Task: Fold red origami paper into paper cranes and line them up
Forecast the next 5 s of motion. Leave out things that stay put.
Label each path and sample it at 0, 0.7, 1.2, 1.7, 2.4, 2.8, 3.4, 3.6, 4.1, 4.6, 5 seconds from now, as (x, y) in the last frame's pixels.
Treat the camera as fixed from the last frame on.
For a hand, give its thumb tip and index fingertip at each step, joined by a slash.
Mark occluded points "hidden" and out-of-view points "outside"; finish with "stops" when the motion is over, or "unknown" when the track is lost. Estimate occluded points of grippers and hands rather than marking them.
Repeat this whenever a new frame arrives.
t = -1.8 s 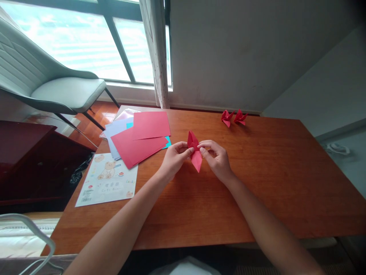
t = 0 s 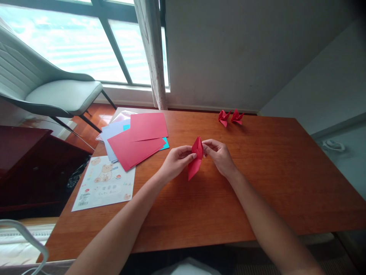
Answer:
partly folded red origami paper: (196, 157) (200, 150) (193, 150) (195, 150) (199, 152) (196, 153) (195, 152) stops
left hand: (200, 155)/(202, 152) (197, 155)/(202, 155) (194, 150)/(194, 149) (197, 151)/(193, 153) (203, 158)/(198, 161) (198, 151)/(194, 155) (195, 149)/(193, 155) stops
right hand: (202, 146)/(199, 147) (202, 144)/(202, 138) (198, 150)/(196, 150) (198, 149)/(198, 150) (200, 147)/(201, 152) (199, 147)/(200, 154) (199, 146)/(199, 153) (199, 146)/(199, 153) (200, 146)/(199, 153) (201, 145)/(200, 154) (200, 146)/(198, 151)

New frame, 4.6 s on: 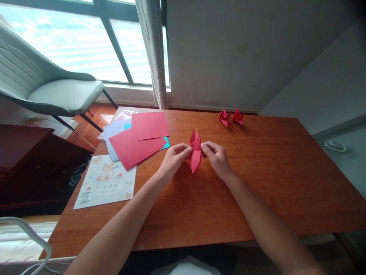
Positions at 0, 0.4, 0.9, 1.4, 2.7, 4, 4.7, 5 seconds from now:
right hand: (201, 145)/(200, 153) (200, 146)/(199, 151) stops

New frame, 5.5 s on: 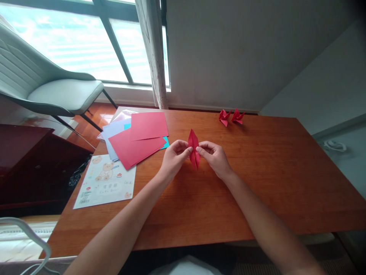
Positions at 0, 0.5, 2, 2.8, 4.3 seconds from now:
partly folded red origami paper: (194, 149) (194, 149) (194, 149) (188, 146) (185, 143)
left hand: (196, 148)/(190, 149) (196, 148)/(190, 149) (195, 147)/(190, 150) (192, 146)/(190, 146) (188, 144)/(186, 142)

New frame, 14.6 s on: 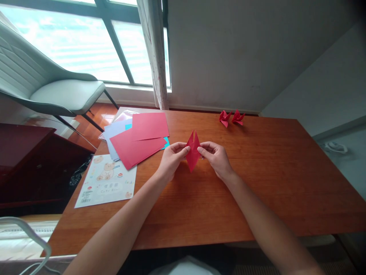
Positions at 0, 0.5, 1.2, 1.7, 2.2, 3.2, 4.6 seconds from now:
partly folded red origami paper: (193, 150) (198, 144) (193, 149) (188, 148) (189, 146) (195, 146) (196, 149)
left hand: (193, 147)/(192, 148) (194, 149)/(191, 144) (196, 149)/(195, 146) (197, 151)/(197, 148) (191, 150)/(194, 147) (199, 152)/(199, 148) (196, 150)/(194, 148)

